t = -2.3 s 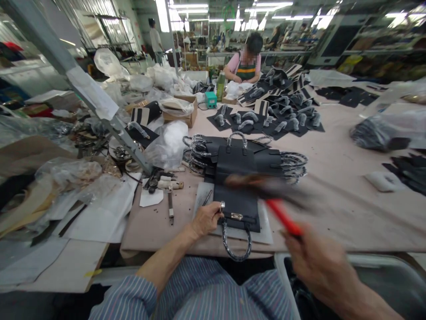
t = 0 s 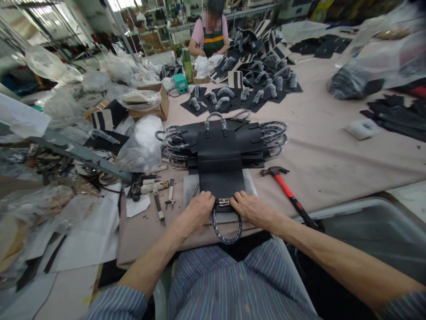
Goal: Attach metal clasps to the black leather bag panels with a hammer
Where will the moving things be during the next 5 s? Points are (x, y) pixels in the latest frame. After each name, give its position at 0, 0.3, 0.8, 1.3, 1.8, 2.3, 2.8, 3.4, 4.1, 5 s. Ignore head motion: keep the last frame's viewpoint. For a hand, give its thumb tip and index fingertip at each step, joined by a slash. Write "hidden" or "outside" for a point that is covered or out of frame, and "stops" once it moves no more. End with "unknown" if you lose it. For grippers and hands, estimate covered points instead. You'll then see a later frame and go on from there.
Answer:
narrow two-pronged metal punch: (159, 208) (159, 208) (159, 208) (159, 208) (159, 208) (159, 208) (158, 207) (195, 189) (214, 193) (221, 193)
left hand: (209, 205)/(212, 207) (206, 206)/(210, 209) (204, 211)/(214, 209) (207, 209)/(216, 206) (189, 200)/(194, 193) (175, 192)/(169, 192) (163, 209)/(155, 218) (199, 192)/(194, 190) (217, 197)/(217, 196) (224, 198)/(225, 197)
right hand: (239, 204)/(234, 205) (244, 204)/(239, 208) (247, 209)/(236, 204) (247, 204)/(243, 190) stops

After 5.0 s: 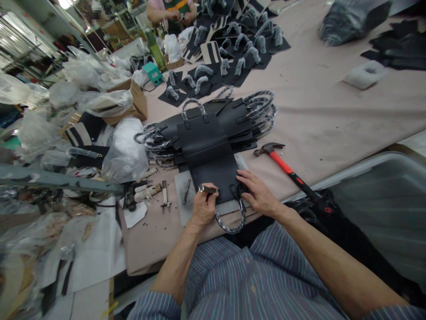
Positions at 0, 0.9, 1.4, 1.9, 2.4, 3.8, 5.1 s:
red-handled claw hammer: (286, 169) (283, 167) (304, 140) (316, 181) (288, 173) stops
narrow two-pronged metal punch: (208, 189) (211, 194) (208, 193) (208, 194) (208, 195) (195, 179) (217, 185)
left hand: (215, 192)/(217, 190) (218, 194)/(220, 191) (218, 195)/(221, 192) (218, 195)/(221, 192) (218, 195)/(220, 192) (206, 187)/(207, 185) (219, 192)/(222, 189)
right hand: (244, 193)/(235, 177) (292, 180)/(295, 178) (293, 171)/(291, 178) (293, 204)/(301, 213) (290, 181)/(297, 194) (245, 194)/(233, 184) (245, 194)/(234, 183)

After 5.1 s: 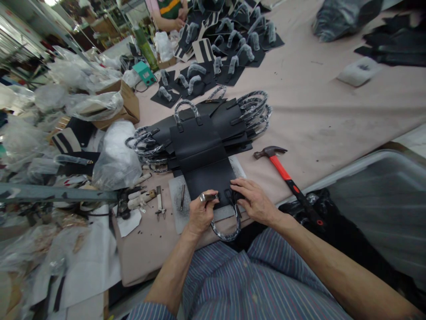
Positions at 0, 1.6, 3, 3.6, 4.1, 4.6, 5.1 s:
red-handled claw hammer: (284, 175) (251, 201) (287, 173) stops
narrow two-pronged metal punch: (208, 197) (218, 190) (158, 190) (163, 198) (166, 204) stops
thin dark metal punch: (182, 197) (182, 197) (182, 197) (183, 191) (202, 188) (205, 193) (206, 193)
left hand: (214, 198)/(217, 194) (217, 198)/(220, 196) (165, 196)/(164, 201) (184, 197)/(181, 203) (209, 192)/(208, 190) (208, 193)/(211, 195) (209, 193)/(212, 193)
right hand: (241, 199)/(229, 188) (271, 219)/(288, 223) (242, 201)/(223, 190) stops

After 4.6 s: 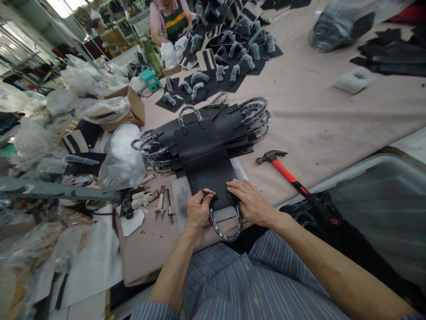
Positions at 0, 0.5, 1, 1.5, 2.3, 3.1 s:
thin dark metal punch: (207, 194) (208, 194) (212, 194) (215, 191) (218, 192) (217, 194)
right hand: (243, 202)/(226, 190) (243, 202)/(227, 190) (266, 188)/(258, 175) (282, 185)/(284, 190) unknown

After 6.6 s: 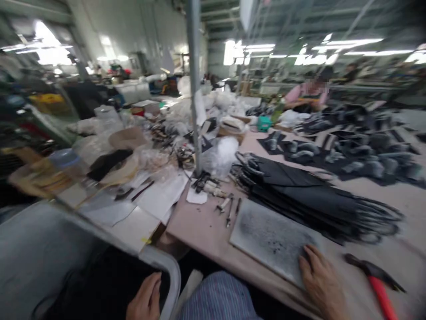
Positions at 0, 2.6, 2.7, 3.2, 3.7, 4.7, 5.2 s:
black leather bag panel with handles and clasp: (313, 188) (334, 187) (313, 186) (294, 199) (292, 205) (287, 202) (287, 202)
wide two-pronged metal punch: (224, 204) (224, 204) (224, 204) (224, 204) (224, 204) (226, 198) (230, 192)
right hand: (307, 260)/(304, 247) (379, 192)/(377, 192) (339, 193)/(342, 193) (308, 242)/(304, 232) (317, 265)/(308, 249) (315, 267)/(317, 251) (316, 268)/(319, 253)

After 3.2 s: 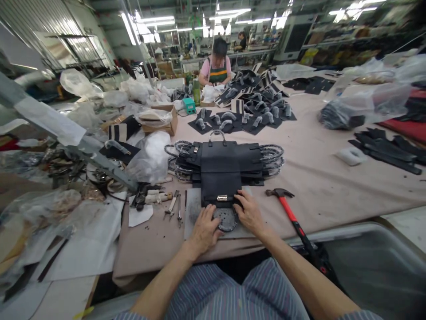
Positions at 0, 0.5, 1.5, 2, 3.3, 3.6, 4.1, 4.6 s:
wide two-pronged metal punch: (172, 204) (172, 204) (171, 201) (166, 197) (223, 199) stops
left hand: (221, 233)/(220, 225) (230, 247)/(227, 244) (173, 209)/(169, 209) (178, 203)/(171, 204) (239, 201)/(235, 198) stops
right hand: (237, 204)/(234, 196) (245, 218)/(238, 208) (245, 219)/(243, 206) (247, 219)/(245, 206) (249, 217)/(247, 205) stops

